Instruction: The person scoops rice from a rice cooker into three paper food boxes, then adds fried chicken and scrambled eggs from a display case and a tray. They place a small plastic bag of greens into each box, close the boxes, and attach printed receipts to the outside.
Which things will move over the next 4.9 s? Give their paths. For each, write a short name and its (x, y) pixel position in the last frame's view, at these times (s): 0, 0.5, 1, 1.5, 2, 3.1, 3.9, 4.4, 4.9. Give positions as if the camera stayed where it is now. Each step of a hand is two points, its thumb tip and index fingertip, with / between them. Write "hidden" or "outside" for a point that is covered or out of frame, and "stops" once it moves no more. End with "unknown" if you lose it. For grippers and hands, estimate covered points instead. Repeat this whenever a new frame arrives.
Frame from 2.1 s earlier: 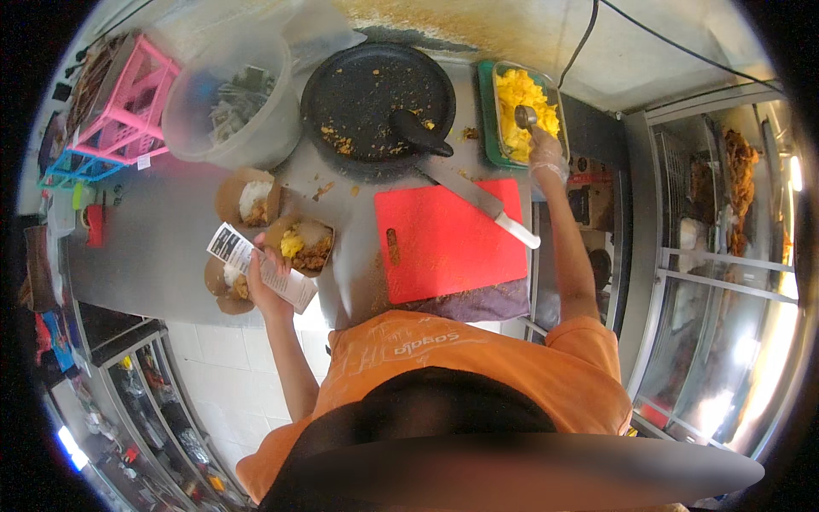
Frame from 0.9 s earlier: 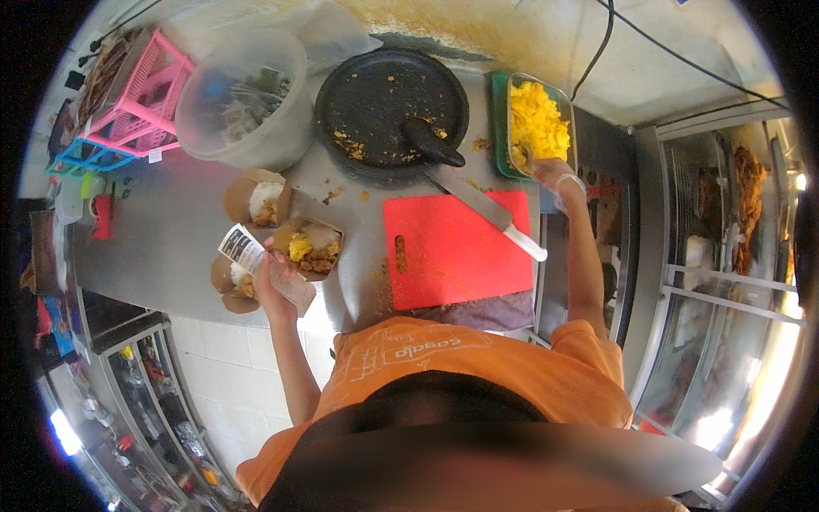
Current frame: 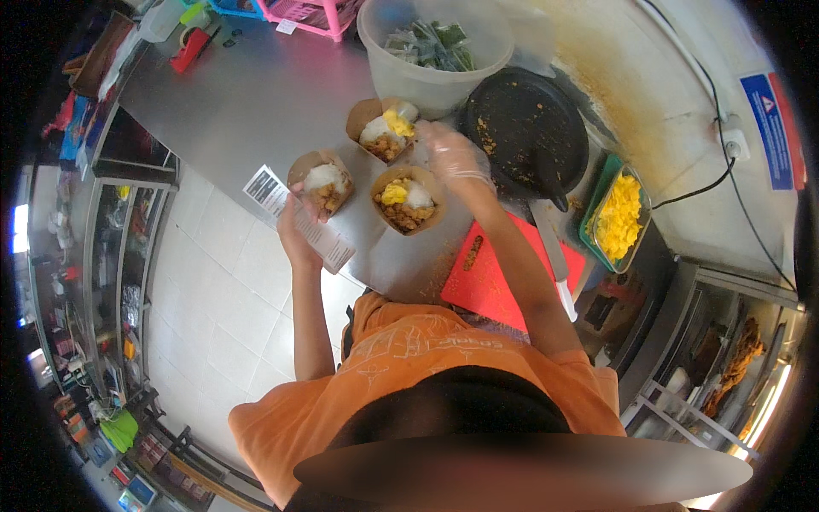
metal serving spoon: (403, 122) (476, 112) (616, 208) (604, 215) (590, 212) (342, 135) (633, 230) (604, 225) hidden
printed paper receipt: (298, 218) (303, 184) (334, 161) (333, 171) (333, 172) (268, 227) (267, 215) (248, 162) (324, 159)
left hand: (289, 195)/(302, 184) (293, 160)/(300, 151) (330, 133)/(338, 127) (328, 143)/(338, 138) (331, 147)/(340, 141) (227, 216)/(258, 183) (206, 209)/(282, 157) (256, 141)/(266, 138) (310, 171)/(309, 174)
right hand: (418, 136)/(416, 132) (493, 141)/(484, 131) (616, 220)/(615, 221) (604, 226)/(604, 226) (597, 227)/(593, 227) (382, 160)/(372, 148) (619, 244)/(621, 247) (605, 225)/(611, 227) (458, 186)/(448, 174)

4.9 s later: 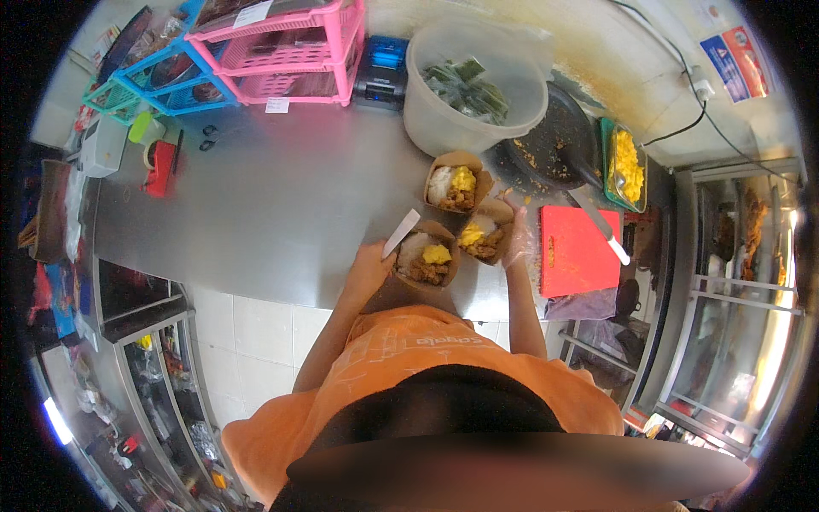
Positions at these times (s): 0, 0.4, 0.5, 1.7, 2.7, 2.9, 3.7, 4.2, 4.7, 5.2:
brown paper food box: (484, 234) (400, 229) (400, 229) (400, 229) (400, 229) (400, 229) (397, 226) (394, 224) (290, 270) (290, 270)
brown paper food box: (457, 183) (457, 183) (457, 183) (457, 183) (457, 183) (457, 183) (457, 183) (457, 183) (373, 161) (255, 175)
brown paper food box: (426, 256) (341, 229) (341, 229) (341, 229) (341, 229) (333, 224) (342, 220) (321, 230) (259, 227) (229, 209)
printed paper receipt: (399, 236) (304, 209) (275, 205) (260, 193) (354, 223) (349, 218) (308, 216) (284, 236) (222, 227) (165, 203)
small plastic bag of greens: hidden hidden hidden (307, 186) (341, 227) (326, 225) (256, 217) stops
small plastic bag of greens: hidden hidden hidden hidden hidden hidden (406, 224) (387, 219) (272, 254) (272, 254)
left hand: (394, 253)/(389, 254) (305, 224)/(306, 223) (286, 216)/(287, 214) (293, 196)/(289, 202) (349, 241)/(338, 225) (346, 234)/(333, 214) (316, 229)/(306, 229) (295, 252)/(292, 255) (232, 241)/(233, 242) (151, 189)/(175, 170)
right hand: (524, 209)/(502, 200) (441, 177)/(444, 168) (456, 152)/(461, 143) (406, 148)/(399, 139) (472, 68)/(471, 61) (469, 74)/(475, 74) (424, 204)/(421, 200) (407, 229)/(404, 221) (400, 167)/(401, 167) (336, 121)/(323, 95)

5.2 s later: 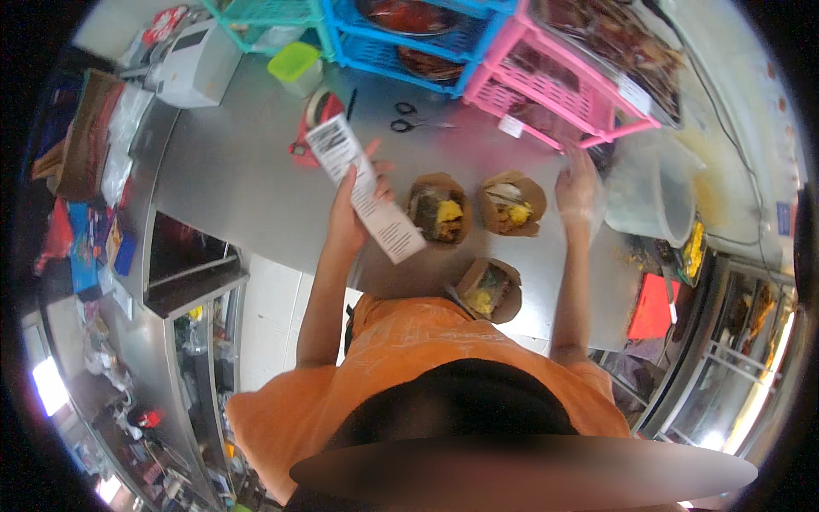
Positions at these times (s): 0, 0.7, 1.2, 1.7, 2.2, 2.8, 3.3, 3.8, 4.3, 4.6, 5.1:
printed paper receipt: (365, 189) (372, 142) (352, 167) (350, 168) (341, 173) (348, 186) (353, 211) (336, 228) (339, 233) (330, 224) (331, 223)
printed paper receipt: hidden hidden hidden hidden hidden hidden (369, 204) (352, 217) stops
black pen: (351, 105) (351, 105) (351, 105) (351, 105) (351, 105) (351, 105) (351, 105) (351, 105) (348, 142) (385, 236) (384, 227)
dark sauce sachet: hidden hidden (543, 132) (492, 202) (506, 194) stops
dark sauce sachet: hidden hidden hidden hidden hidden (545, 275) (493, 285) stops
left hand: (352, 165)/(380, 148) (324, 125)/(398, 118) (311, 150)/(373, 140) (308, 152)/(370, 141) (301, 159)/(358, 144) (335, 167)/(364, 163) (369, 211)/(360, 216) (347, 226)/(328, 207) (346, 240)/(320, 208) (344, 227)/(305, 200) (346, 230)/(304, 199)
right hand: (566, 172)/(567, 145) (551, 121)/(557, 110) (551, 135)/(550, 129) (484, 199)/(481, 183) (533, 118)/(532, 107) (546, 274)/(537, 265) (421, 160)/(420, 153) (365, 153)/(385, 151) (343, 160)/(355, 152) (367, 223)/(367, 229) (364, 222)/(370, 222)

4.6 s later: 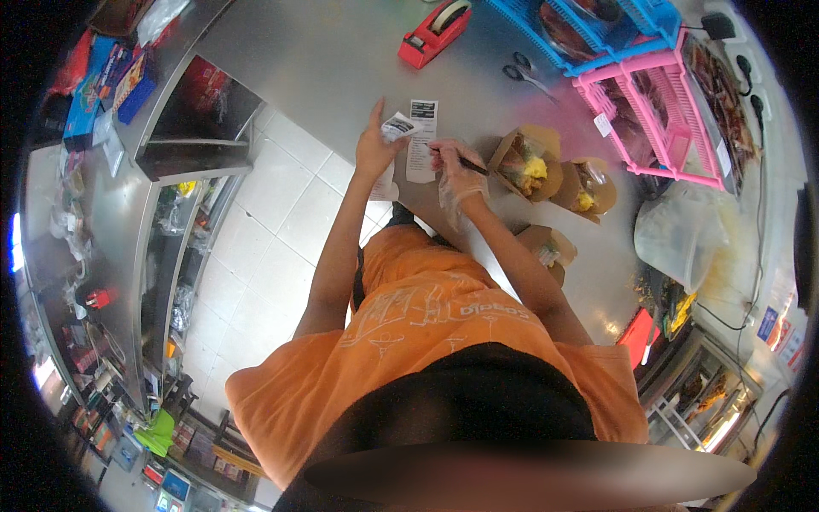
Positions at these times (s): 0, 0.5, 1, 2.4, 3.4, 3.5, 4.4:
brown paper food box: (527, 164) (527, 164) (527, 164) (496, 157) (485, 156) stops
printed paper receipt: (394, 131) (396, 130) (395, 130) (459, 140) (426, 151) (425, 153) (387, 184)
black pen: (466, 163) (454, 156) (451, 177) (409, 67) stops
left hand: (408, 140)/(378, 96) (407, 144)/(378, 95) (406, 141)/(383, 97) (480, 163)/(476, 118) (489, 146)/(499, 122) (488, 145)/(496, 122) (490, 144)/(488, 113)
right hand: (441, 144)/(435, 150) (429, 144)/(433, 147) (429, 164)/(429, 165) (513, 145)/(509, 135) (498, 162)/(502, 150) (499, 159)/(501, 150) (498, 145)/(509, 137)

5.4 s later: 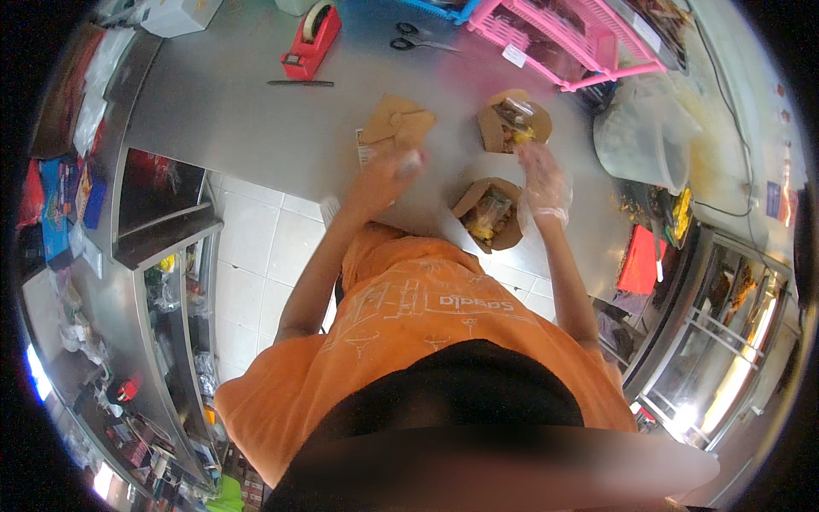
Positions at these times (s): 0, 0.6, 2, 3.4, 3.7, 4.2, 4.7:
brown paper food box: (490, 214) (474, 213) (457, 221) (452, 218) (448, 214) (447, 209) (441, 151)
printed paper receipt: (333, 209) hidden hidden (395, 243) (388, 244) (353, 178) (339, 162)
printed paper receipt: (365, 150) (365, 150) (365, 150) (365, 150) (365, 150) (372, 168) (380, 137)
left hand: (416, 179)/(413, 150) (452, 204)/(449, 180) (455, 216)/(454, 193) (455, 193)/(439, 168) (449, 195)/(432, 170) (369, 178)/(350, 183) (365, 152)/(357, 162)
right hand: (524, 157)/(521, 149) (522, 193)/(505, 190) (469, 220)/(468, 213) (458, 204)/(465, 185) (453, 195)/(457, 178) (436, 233)/(450, 174) (442, 163)/(463, 121)

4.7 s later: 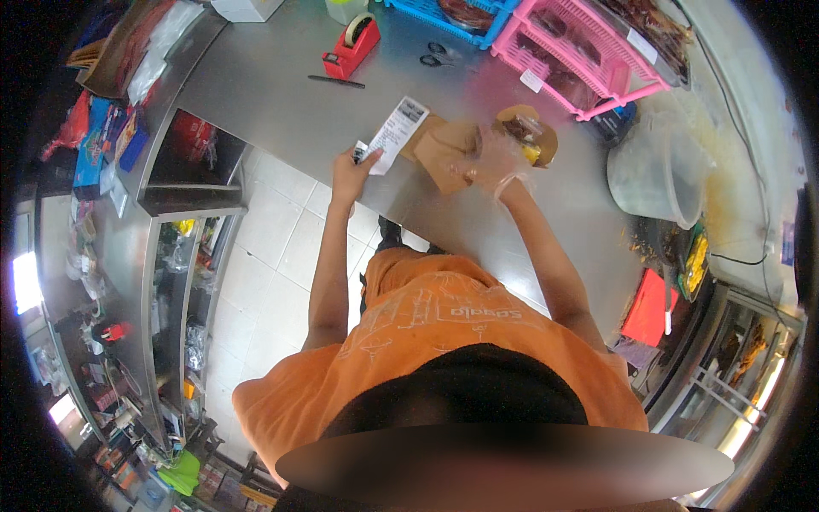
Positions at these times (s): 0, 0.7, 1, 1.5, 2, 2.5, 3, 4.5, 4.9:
brown paper food box: (449, 155) (407, 119) stops
brown paper food box: (527, 136) (527, 136) (522, 140) (513, 152) (513, 167) (507, 189) (508, 187) (507, 191) (502, 194)
printed paper receipt: (358, 155) (330, 149) (423, 177) (408, 193) (420, 200) (420, 191) (416, 195) (414, 190) (423, 184)
printed paper receipt: (395, 133) (380, 159) stops
left hand: (383, 150)/(375, 159) (344, 143)/(339, 141) (437, 183)/(438, 169) (471, 209)/(471, 162) (481, 173)/(480, 157) (492, 191)/(503, 162) (494, 194)/(494, 155) (493, 194)/(501, 170) (499, 191)/(506, 170)
right hand: (450, 167)/(475, 133) (432, 123)/(444, 94) (537, 120)/(541, 112) (512, 220)/(510, 216) (518, 196)/(522, 190) (510, 187)/(513, 175) (524, 189)/(531, 176) (524, 186)/(527, 176) (510, 204)/(515, 187)

